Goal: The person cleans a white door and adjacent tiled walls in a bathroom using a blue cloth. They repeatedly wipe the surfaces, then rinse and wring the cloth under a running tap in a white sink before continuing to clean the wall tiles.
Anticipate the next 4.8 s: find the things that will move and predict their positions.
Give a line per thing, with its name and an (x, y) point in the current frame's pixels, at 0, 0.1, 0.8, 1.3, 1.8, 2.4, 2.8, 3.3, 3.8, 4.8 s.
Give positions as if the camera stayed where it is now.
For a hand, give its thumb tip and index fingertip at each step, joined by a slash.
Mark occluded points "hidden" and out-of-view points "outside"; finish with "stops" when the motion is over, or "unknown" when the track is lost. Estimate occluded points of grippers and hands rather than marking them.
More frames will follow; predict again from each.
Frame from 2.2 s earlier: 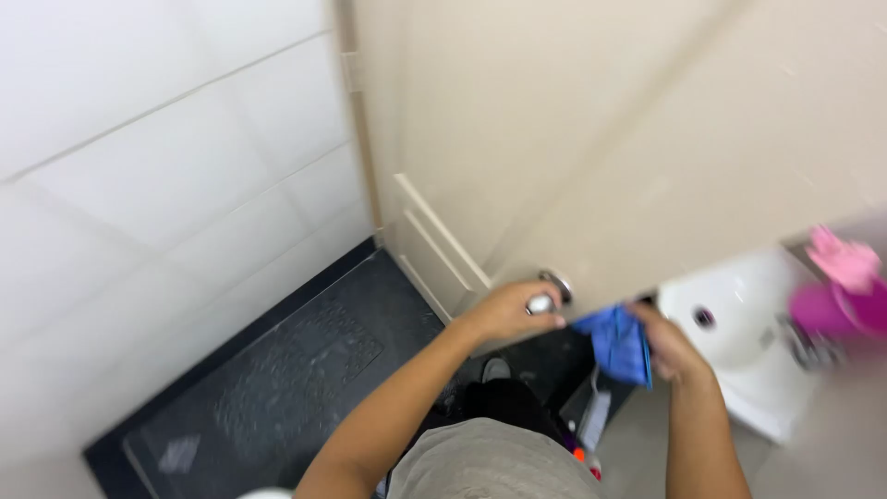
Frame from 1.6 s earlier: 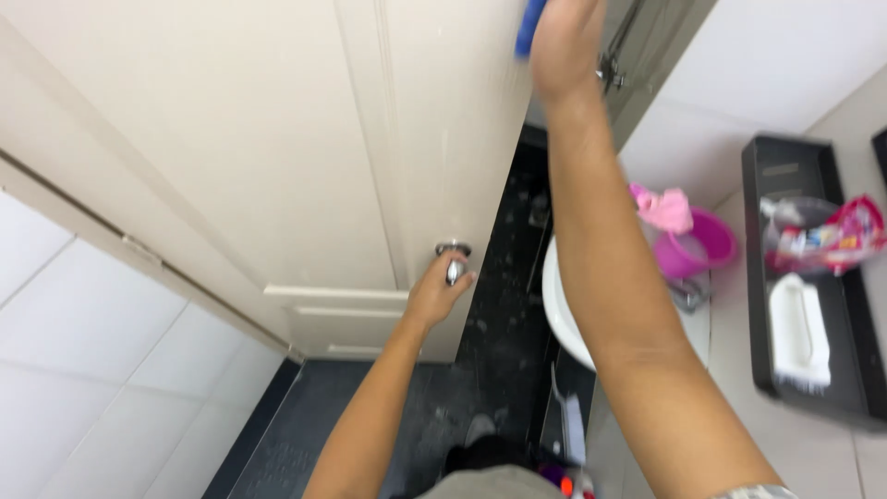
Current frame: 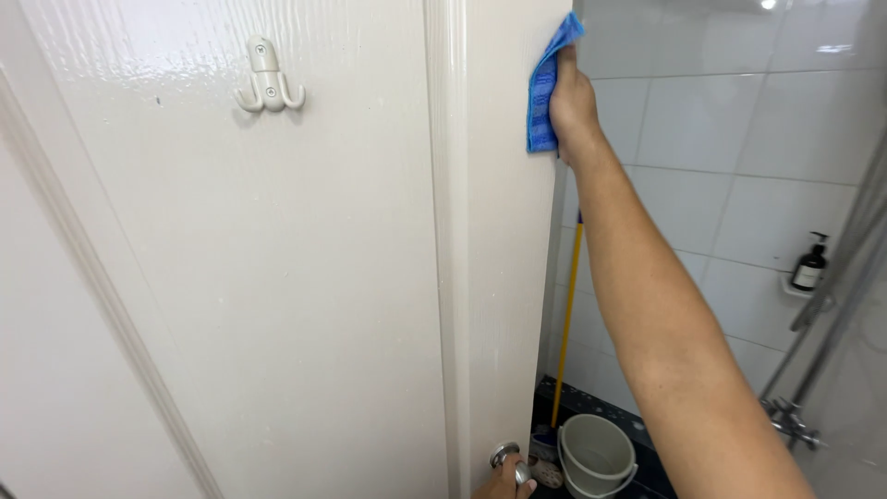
blue striped cloth: (546, 90) (575, 109) (479, 368) (498, 355) (497, 444) (493, 488) (526, 387) (478, 302) (405, 257) (474, 422)
white panelled door: (277, 263) (304, 284) (281, 300) (262, 313) (341, 422) (387, 475) (317, 452) (296, 411) (277, 351) (460, 472)
left hand: (534, 482)/(522, 462) outside/(542, 492) unknown
right hand: (576, 42)/(549, 57) (597, 74)/(577, 87) (488, 352)/(481, 357) (497, 340)/(481, 348) (494, 440)/(486, 431) (494, 479)/(485, 478) (534, 384)/(516, 375) (478, 290)/(474, 275) (397, 249)/(424, 232) (490, 399)/(479, 399)

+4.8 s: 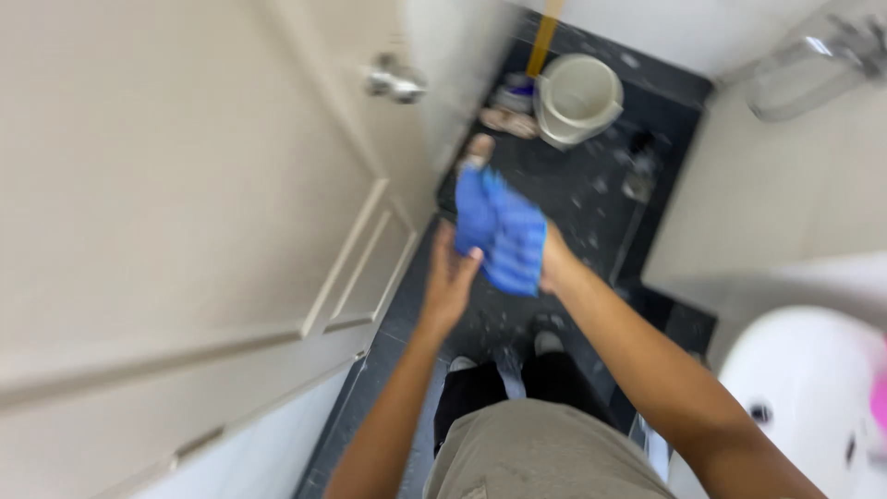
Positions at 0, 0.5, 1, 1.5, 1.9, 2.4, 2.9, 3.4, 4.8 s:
blue striped cloth: (499, 231) (768, 377) (781, 430) (761, 457) (793, 434) (784, 436) (781, 444) (777, 451) hidden
left hand: (476, 252)/(451, 222) (750, 359)/(748, 347) (796, 411)/(789, 409) (794, 449)/(782, 450) (792, 427)/(795, 412) (798, 427)/(789, 443) (826, 434)/(809, 424) (807, 432)/(785, 444) (809, 426)/(806, 414)
right hand: (521, 199)/(500, 192) (851, 415)/(787, 370) outside outside (820, 441)/(817, 426) (814, 443)/(804, 447) (822, 445)/(811, 432) (832, 479)/(819, 461) (816, 426)/(809, 415)

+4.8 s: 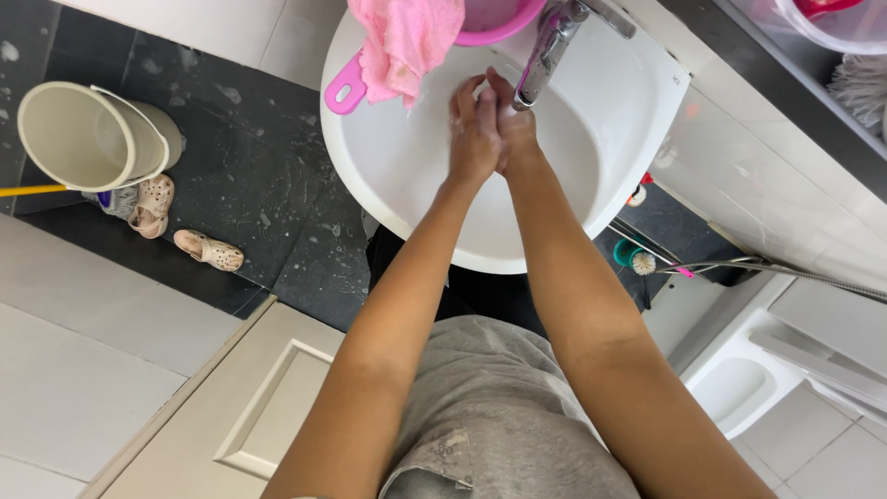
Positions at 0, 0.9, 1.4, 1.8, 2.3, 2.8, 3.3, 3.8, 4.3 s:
blue striped cloth: hidden hidden (496, 130) (532, 121) (519, 141) (499, 152) (244, 246) outside outside
chrome tap lever: (604, 15) (604, 15) (604, 15) (609, 9) (579, 2) (579, 2) (579, 2) (579, 2) hidden
left hand: (489, 101)/(478, 83) (509, 105)/(494, 71) (480, 84)/(518, 85) (512, 67)/(538, 88) (511, 89)/(514, 104) (478, 147)/(450, 120) (243, 255)/(231, 227) outside outside
right hand: (493, 83)/(480, 77) (519, 80)/(496, 78) (505, 97)/(510, 109) (654, 27)/(640, 4) (547, 115)/(527, 134) (497, 124)/(495, 130) (246, 252)/(229, 226) outside outside

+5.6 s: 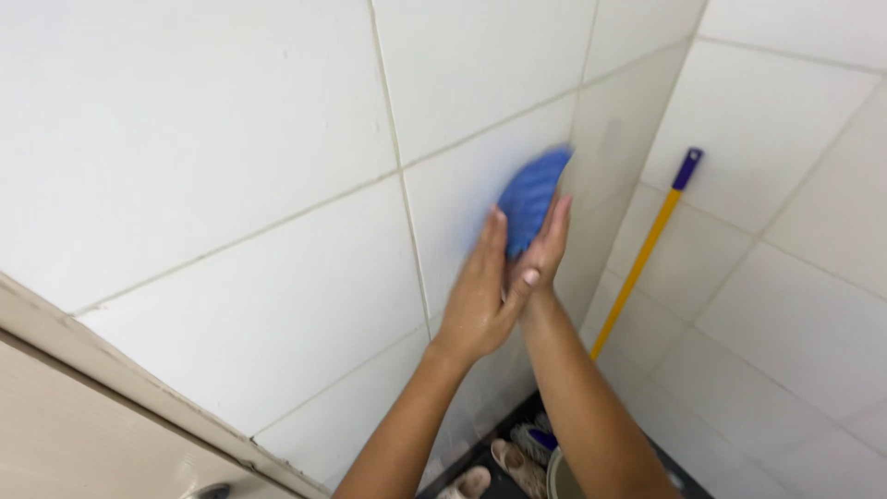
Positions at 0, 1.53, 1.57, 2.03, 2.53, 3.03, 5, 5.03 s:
blue striped cloth: (531, 197) outside outside (532, 11) (473, 46) (407, 86) hidden hidden
left hand: (531, 272)/(498, 214) (448, 158)/(412, 124) (449, 159)/(411, 125) (470, 157)/(439, 111) (451, 159)/(421, 114) (168, 248)/(61, 236) (439, 178)/(380, 152) (442, 179)/(385, 152)
right hand: (573, 198)/(540, 173) outside outside (474, 55)/outside unknown

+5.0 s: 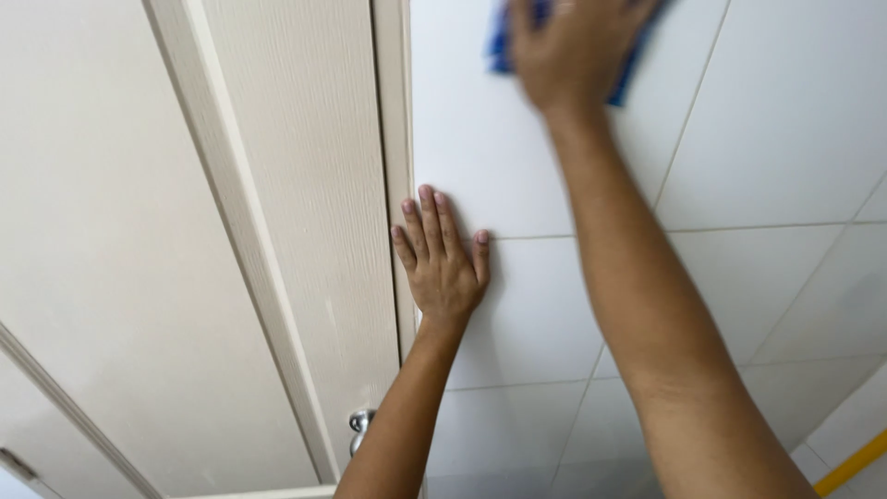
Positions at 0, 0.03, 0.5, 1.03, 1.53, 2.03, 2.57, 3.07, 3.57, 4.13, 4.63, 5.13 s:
blue striped cloth: hidden hidden (650, 56) (578, 156) (733, 108) (751, 107) (768, 105) (754, 140) (779, 186) (743, 228) (784, 217) (778, 246)
left hand: (479, 234)/(432, 198) (479, 236)/(435, 199) (493, 224)/(461, 182) (551, 212)/(532, 168) (622, 217)/(615, 171) (658, 199)/(655, 156) (666, 204)/(655, 156) (663, 201)/(648, 159) (656, 200)/(639, 159) (666, 197)/(642, 160) (650, 203)/(645, 166) (659, 201)/(639, 163)

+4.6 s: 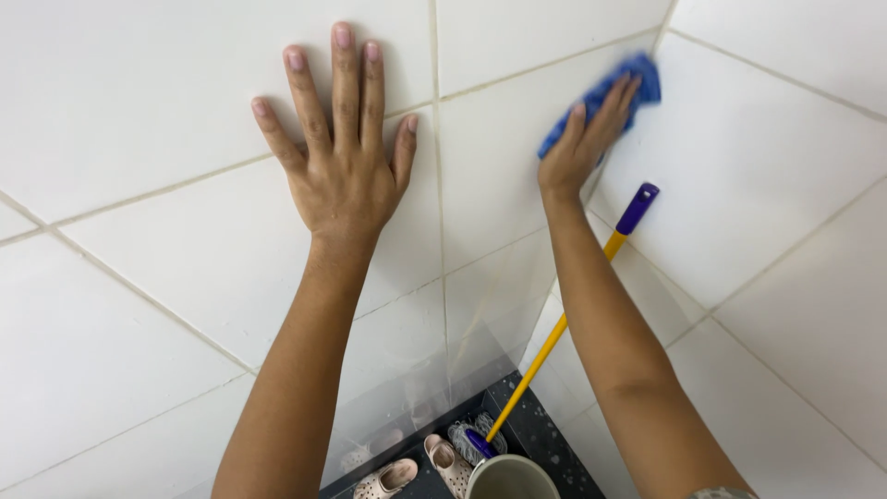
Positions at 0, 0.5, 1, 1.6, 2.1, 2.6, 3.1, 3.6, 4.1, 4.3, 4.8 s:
blue striped cloth: (606, 103) (606, 140) (606, 170) (530, 101) (599, 167) (559, 208) outside outside outside outside outside
left hand: (400, 123)/(367, 62) (407, 119)/(363, 56) (414, 111)/(369, 46) (410, 116)/(366, 44) (419, 110)/(368, 51) (418, 330)/(414, 295) outside/(286, 492) outside outside/(236, 494) outside/(224, 491) outside/(261, 496)

